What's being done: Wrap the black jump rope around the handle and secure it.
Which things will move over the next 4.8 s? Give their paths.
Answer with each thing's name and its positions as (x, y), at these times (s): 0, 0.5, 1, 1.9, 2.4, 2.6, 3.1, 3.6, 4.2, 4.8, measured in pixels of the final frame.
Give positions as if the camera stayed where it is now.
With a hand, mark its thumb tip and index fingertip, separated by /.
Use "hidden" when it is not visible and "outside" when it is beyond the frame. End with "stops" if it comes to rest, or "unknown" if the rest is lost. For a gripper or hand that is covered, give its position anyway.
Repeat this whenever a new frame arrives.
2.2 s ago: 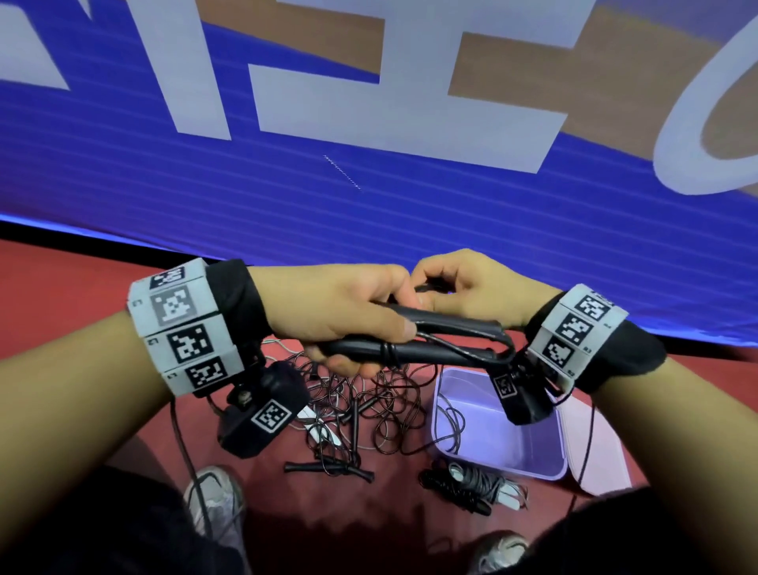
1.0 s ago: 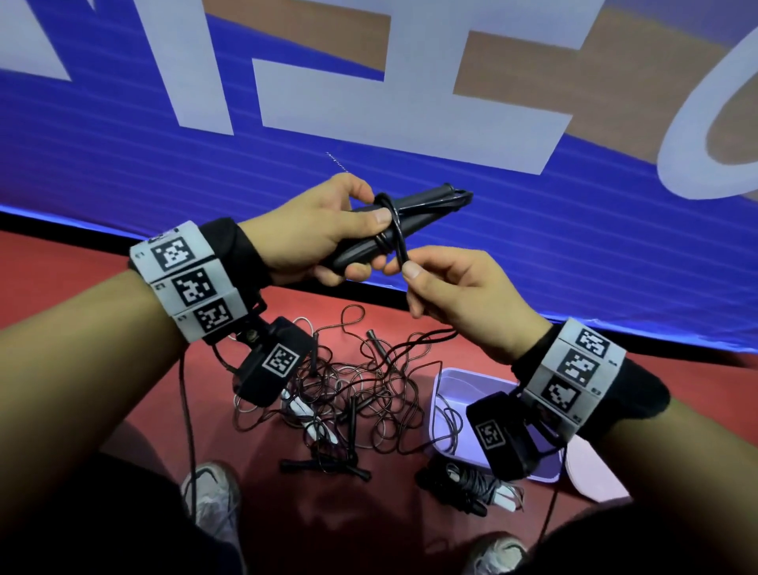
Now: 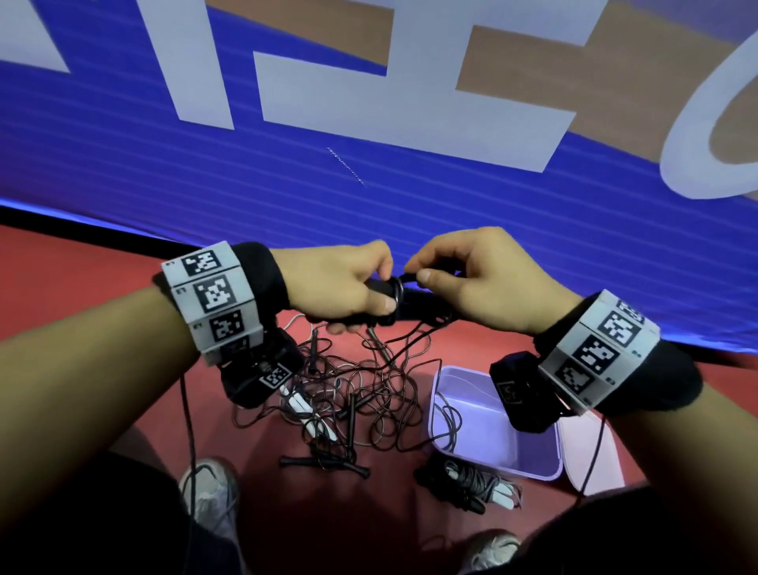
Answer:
black jump rope with thick handles: (400, 299) (389, 207) (414, 242) (398, 257) (410, 213) (419, 231) (402, 337) (403, 230) (413, 261) (401, 295)
left hand: (395, 303)/(383, 284) (382, 209)/(362, 189) (412, 238)/(388, 228) (388, 267)/(371, 250) (391, 206)/(373, 214) (392, 218)/(375, 228) (384, 331)/(370, 324) (383, 226)/(366, 229) (399, 243)/(367, 251) (385, 288)/(366, 284)
right hand: (420, 273)/(407, 273) (416, 254)/(418, 252) (420, 278)/(413, 299) (425, 268)/(407, 257) (436, 259)/(431, 262) (431, 271)/(415, 299) (410, 322)/(435, 325) (436, 250)/(439, 250) (420, 299)/(420, 318) (425, 281)/(423, 297)

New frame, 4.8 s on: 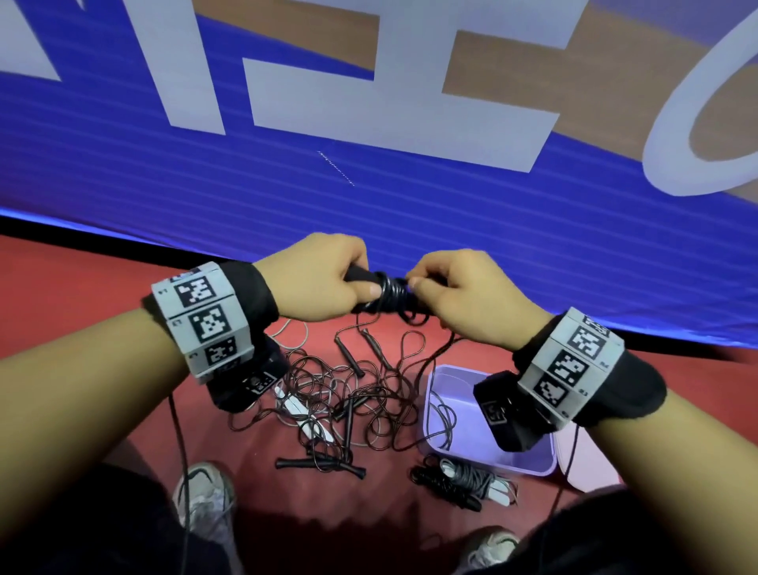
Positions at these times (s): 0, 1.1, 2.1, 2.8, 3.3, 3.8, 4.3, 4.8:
black jump rope with thick handles: (391, 294) (409, 334) (403, 213) (408, 357) (384, 325) (394, 233) (413, 247) (393, 351)
left hand: (375, 287)/(356, 284) (396, 312)/(377, 314) (383, 198)/(362, 213) (404, 345)/(383, 326) (380, 314)/(363, 296) (372, 223)/(354, 219) (377, 223)/(350, 226) (382, 337)/(366, 320)
right hand: (414, 279)/(413, 295) (402, 320)/(419, 321) (393, 280)/(389, 287) (401, 334)/(423, 332) (405, 282)/(386, 287) (397, 279)/(393, 262) (375, 291)/(368, 314) (389, 321)/(395, 320)

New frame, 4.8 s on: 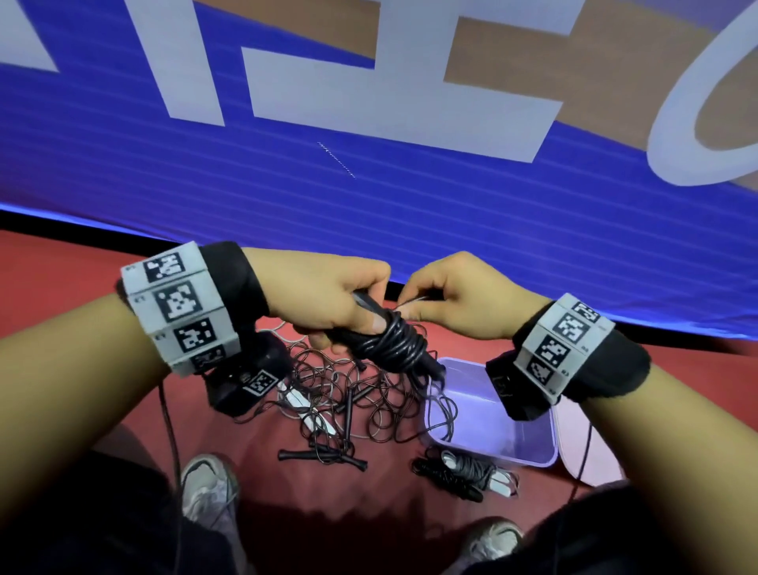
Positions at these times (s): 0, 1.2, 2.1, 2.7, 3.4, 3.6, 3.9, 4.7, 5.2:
black jump rope with thick handles: (394, 341) (396, 199) (397, 327) (384, 330) (377, 280) (376, 279) (378, 279) (399, 271) (400, 249)
left hand: (384, 327)/(367, 310) (354, 183)/(330, 191) (388, 302)/(367, 291) (377, 309)/(362, 298) (367, 250)/(353, 248) (368, 245)/(354, 245) (380, 249)/(355, 244) (380, 292)/(364, 253) (386, 259)/(382, 238)
right hand: (390, 311)/(397, 311) (436, 230)/(413, 235) (411, 326)/(440, 312) (413, 289)/(400, 298) (392, 272)/(384, 263) (388, 277)/(385, 269) (390, 271)/(395, 269) (385, 270)/(388, 259) (398, 244)/(406, 247)

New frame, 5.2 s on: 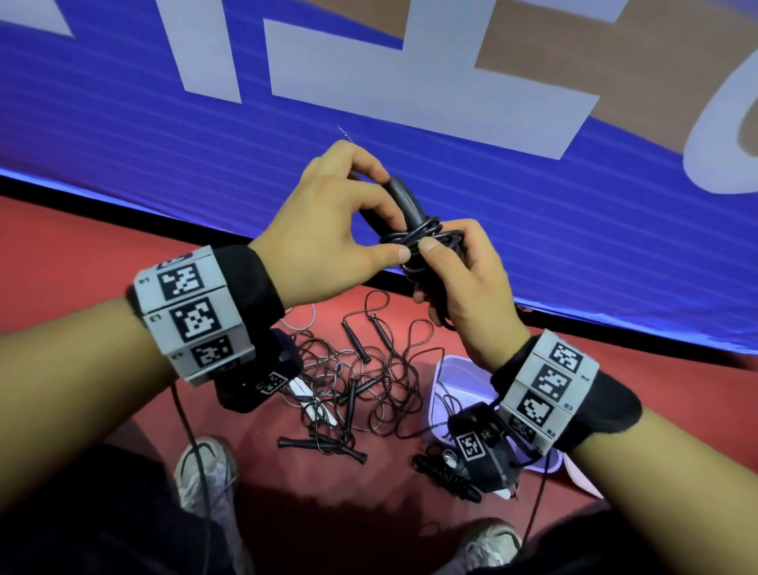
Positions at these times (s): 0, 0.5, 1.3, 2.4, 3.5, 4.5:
left hand: (407, 252)/(404, 230) (399, 260)/(413, 240) (414, 284)/(403, 246) (393, 257)/(391, 242) (385, 249)/(403, 243) (374, 240)/(358, 239)
right hand: (421, 238)/(428, 241) (412, 247)/(425, 246) (411, 245)/(426, 227) (418, 241)/(425, 225) (415, 247)/(439, 246) (400, 272)/(428, 215)

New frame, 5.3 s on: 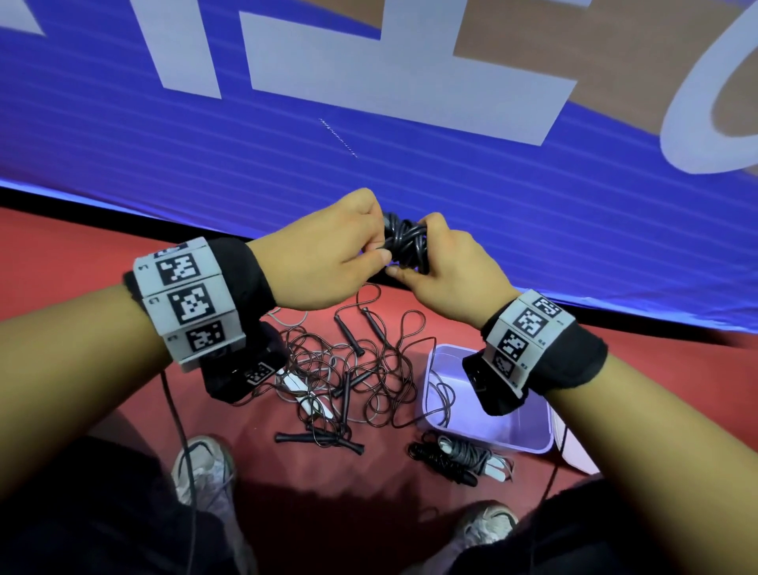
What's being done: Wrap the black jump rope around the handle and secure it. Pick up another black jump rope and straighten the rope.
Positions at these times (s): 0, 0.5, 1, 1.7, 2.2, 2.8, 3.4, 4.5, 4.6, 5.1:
black jump rope with thick handles: (404, 243) (388, 268) (383, 288) (389, 284) (388, 302) (412, 266) (502, 316) (426, 478) (423, 478) (419, 477)
left hand: (386, 252)/(362, 262) (386, 237)/(372, 235) (374, 207)/(360, 211) (373, 283)/(371, 274) (373, 262)/(359, 270) (378, 240)/(378, 260) (437, 284)/(449, 263) (406, 474)/(408, 463) (404, 475)/(405, 465) (377, 451)/(383, 442)
right hand: (385, 267)/(420, 241) (363, 307)/(386, 262) (364, 312)/(374, 278) (374, 302)/(388, 274) (383, 318)/(372, 256) (405, 274)/(410, 236) (482, 331)/(496, 299) (441, 492)/(447, 470) (441, 492)/(447, 472) (431, 493)/(441, 483)

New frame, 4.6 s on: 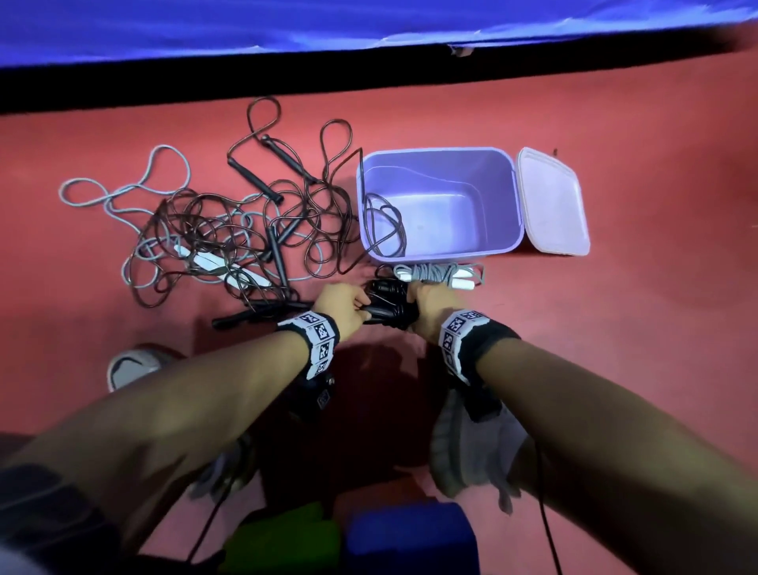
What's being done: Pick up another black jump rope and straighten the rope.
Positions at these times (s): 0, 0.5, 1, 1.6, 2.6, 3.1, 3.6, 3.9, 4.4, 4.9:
black jump rope with thick handles: (391, 311) (385, 311) hidden hidden (359, 393) stops
left hand: (366, 317)/(365, 306) (328, 304)/(334, 293) (287, 278)/(270, 271) (281, 260)/(285, 261) outside unknown
right hand: (408, 321)/(411, 299) (396, 326)/(405, 313) (306, 285)/(304, 275) (269, 238)/(274, 244) unknown

